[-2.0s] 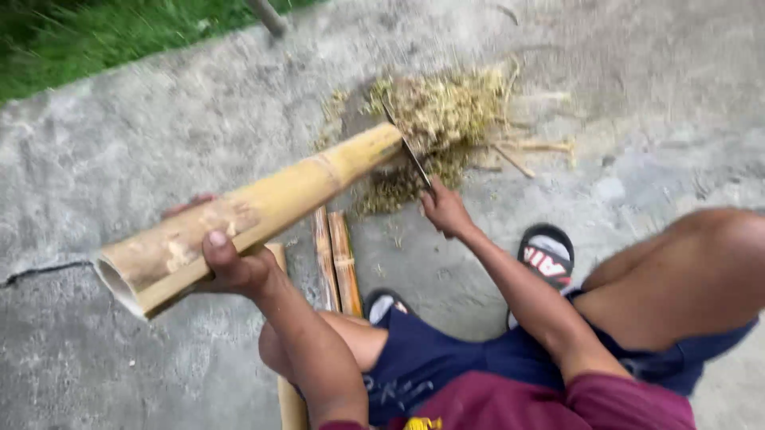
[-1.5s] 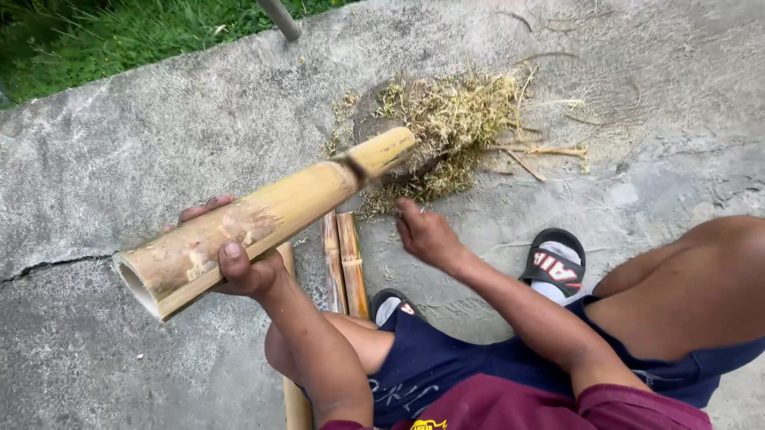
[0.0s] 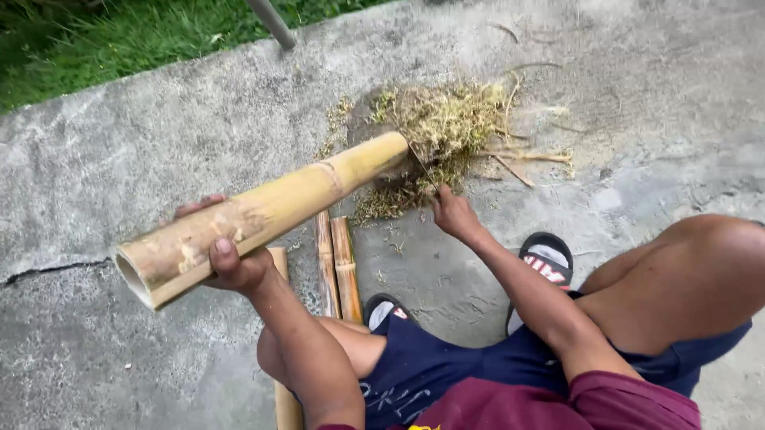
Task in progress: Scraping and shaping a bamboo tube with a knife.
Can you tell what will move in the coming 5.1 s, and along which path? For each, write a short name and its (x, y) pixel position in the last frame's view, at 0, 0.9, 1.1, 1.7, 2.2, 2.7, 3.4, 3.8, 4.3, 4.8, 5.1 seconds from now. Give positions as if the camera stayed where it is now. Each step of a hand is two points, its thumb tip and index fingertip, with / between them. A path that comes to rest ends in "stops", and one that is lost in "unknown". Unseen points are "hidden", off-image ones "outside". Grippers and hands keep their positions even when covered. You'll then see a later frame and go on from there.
long-bladed knife: (428, 176) (422, 175) (418, 173) (414, 169) (424, 165) (406, 178) (421, 171) (416, 172) (362, 183) (389, 186) (409, 178)
left hand: (222, 238)/(155, 224) (214, 243)/(152, 229) (216, 242)/(153, 225) (217, 242)/(149, 226) (220, 247)/(147, 229) (216, 242)/(150, 228) (210, 237)/(149, 230) (206, 241)/(149, 235) (209, 246)/(144, 227) stops
right hand: (433, 198)/(438, 192) (430, 200)/(433, 202) (423, 196)/(429, 190) (426, 194)/(426, 198) (430, 193)/(436, 194) (418, 208)/(423, 200) (428, 199)/(432, 198) (424, 197)/(426, 196) (396, 223)/(397, 211) (404, 209)/(408, 209) (420, 201)/(424, 201)

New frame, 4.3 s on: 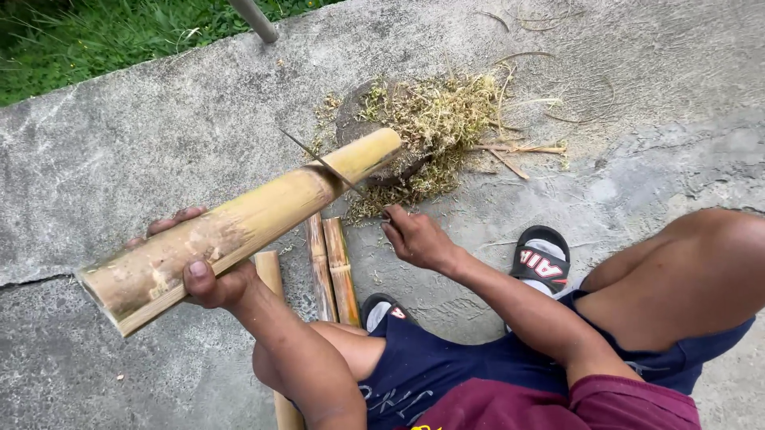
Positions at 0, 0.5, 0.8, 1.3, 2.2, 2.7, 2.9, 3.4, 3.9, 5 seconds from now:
long-bladed knife: (351, 186) (379, 188) (399, 180) (352, 188) (426, 164) (373, 184) (346, 193) (359, 202) (372, 191) (360, 193)
left hand: (192, 260)/(124, 242) (202, 258)/(137, 242) (197, 257)/(133, 239) (200, 259)/(136, 240) (198, 262)/(130, 240) (185, 238)/(143, 244) (183, 237)/(138, 256) (184, 241)/(141, 248) (177, 247)/(126, 262) (170, 246)/(129, 251)
right hand: (387, 226)/(388, 214) (394, 211)/(399, 211) (410, 203)/(415, 202) (387, 223)/(397, 216) (433, 188)/(440, 193) (399, 225)/(398, 208) (379, 236)/(379, 221) (384, 229)/(384, 220) (392, 212)/(391, 206) (391, 220)/(394, 214)

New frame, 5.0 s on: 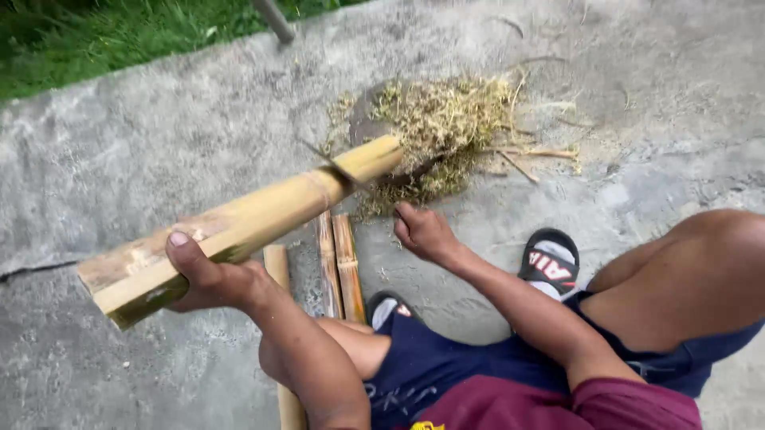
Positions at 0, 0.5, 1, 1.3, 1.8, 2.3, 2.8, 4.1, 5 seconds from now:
long-bladed knife: (368, 191) (354, 198) (389, 185) (396, 187) (392, 179) (422, 180) (419, 181) (385, 185) (426, 176)
left hand: (178, 239)/(136, 243) (183, 245)/(138, 249) (178, 243)/(134, 247) (177, 247)/(126, 255) (175, 247)/(133, 242) (188, 249)/(135, 243) (179, 247)/(134, 244) (175, 248)/(119, 249) (179, 246)/(127, 244)
right hand: (399, 219)/(401, 214) (391, 225)/(394, 220) (409, 211)/(407, 204) (419, 201)/(419, 202) (417, 208)/(416, 206) (437, 197)/(438, 203) (430, 192)/(439, 201) (405, 199)/(406, 208) (433, 185)/(430, 204)

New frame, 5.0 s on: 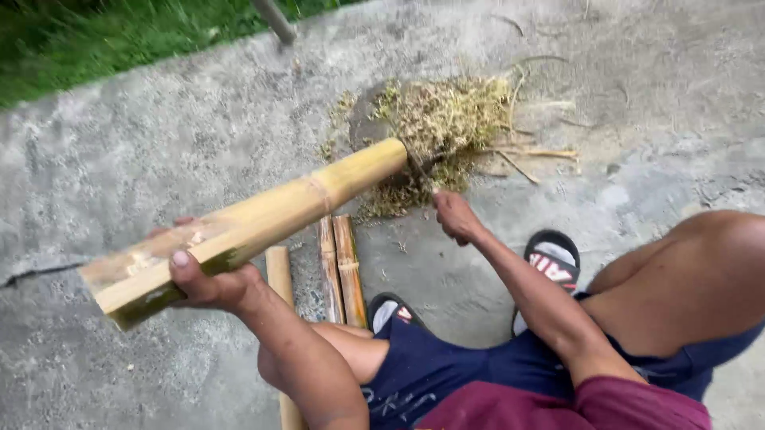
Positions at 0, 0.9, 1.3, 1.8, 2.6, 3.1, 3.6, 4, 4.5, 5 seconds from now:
long-bladed knife: (427, 183) (418, 187) (419, 184) (388, 197) (425, 186) (419, 178) (400, 180) (412, 185) (397, 188) (417, 186)
left hand: (179, 256)/(127, 253) (184, 263)/(130, 264) (181, 261)/(130, 259) (177, 257)/(137, 251) (175, 263)/(124, 263) (170, 259)/(131, 258) (166, 247)/(134, 251) (167, 251)/(139, 261) (171, 250)/(134, 259) (187, 259)/(125, 262)
right hand: (434, 192)/(431, 210) (431, 198)/(430, 215) (427, 190)/(426, 210) (403, 219)/(406, 221) (434, 189)/(434, 210) (430, 181)/(430, 201) (414, 206)/(418, 218) (425, 201)/(424, 218) (415, 203)/(415, 216) (428, 202)/(425, 220)

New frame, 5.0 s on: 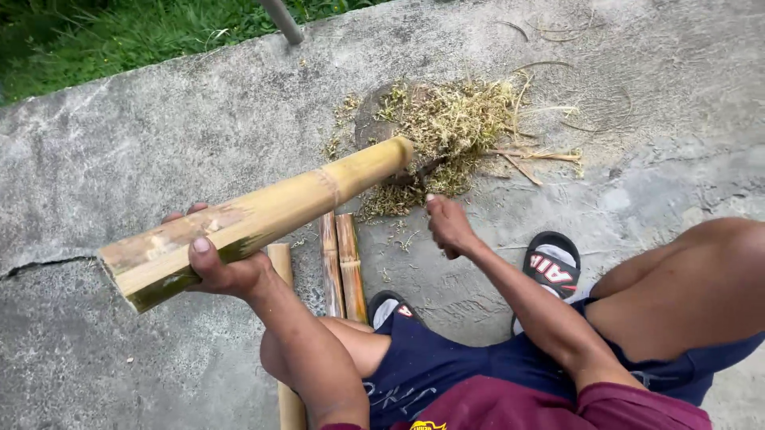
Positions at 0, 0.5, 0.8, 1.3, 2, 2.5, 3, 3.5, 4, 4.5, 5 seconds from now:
thick scraped bamboo tube: (258, 220) (261, 219) (262, 225) (252, 218) (282, 168) (273, 178) (295, 184) (317, 196) (324, 198) (330, 201) (337, 208)
long-bladed knife: (421, 183) (432, 184) (385, 204) (437, 184) (426, 165) (403, 171) (401, 177) (373, 190) (345, 209) (337, 223) (369, 202)
left hand: (198, 243)/(136, 245) (204, 247)/(142, 234) (211, 252)/(146, 234) (173, 244)/(146, 246) (291, 159)/(236, 149) (254, 193)/(188, 176) (311, 200)/(245, 169) (324, 221)/(271, 197) (320, 220)/(279, 208) (312, 234)/(287, 222) (323, 242)/(300, 225)
right hand: (432, 198)/(428, 216) (437, 198)/(439, 217) (405, 217)/(407, 228) (443, 201)/(446, 206) (431, 202)/(437, 194) (424, 206)/(415, 204) (415, 197)/(410, 207) (399, 231)/(387, 211) (385, 246)/(373, 228) (379, 252)/(371, 240) (397, 236)/(394, 226)

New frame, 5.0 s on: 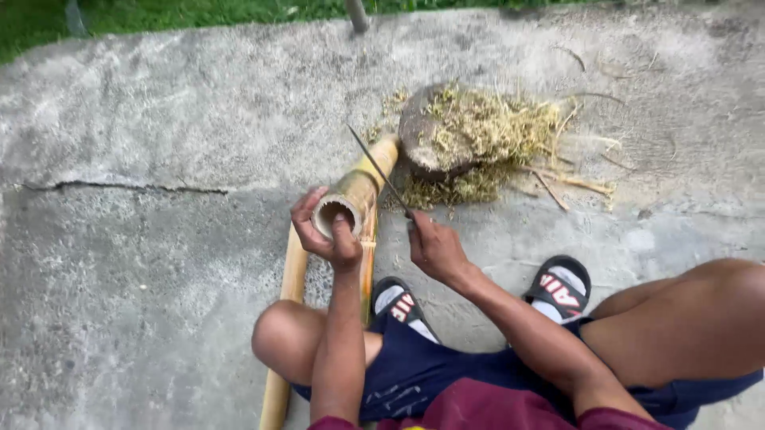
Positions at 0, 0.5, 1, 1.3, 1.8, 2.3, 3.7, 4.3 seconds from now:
long-bladed knife: (391, 188) (381, 195) (396, 186) (386, 199) (389, 201) (393, 192) (348, 200) (383, 187)
left hand: (338, 218)/(319, 198) (319, 222)/(297, 191) (335, 227)/(315, 199) (341, 224)/(319, 201) (334, 228)/(309, 205) (329, 221)/(307, 202) (316, 210)/(292, 197) (308, 209)/(285, 197)
right hand: (412, 227)/(411, 216) (409, 228)/(410, 223) (414, 219)/(418, 217) (401, 223)/(402, 221) (407, 228)/(409, 231) (409, 225)/(413, 226) (377, 230)/(381, 225) (406, 233)/(409, 230)

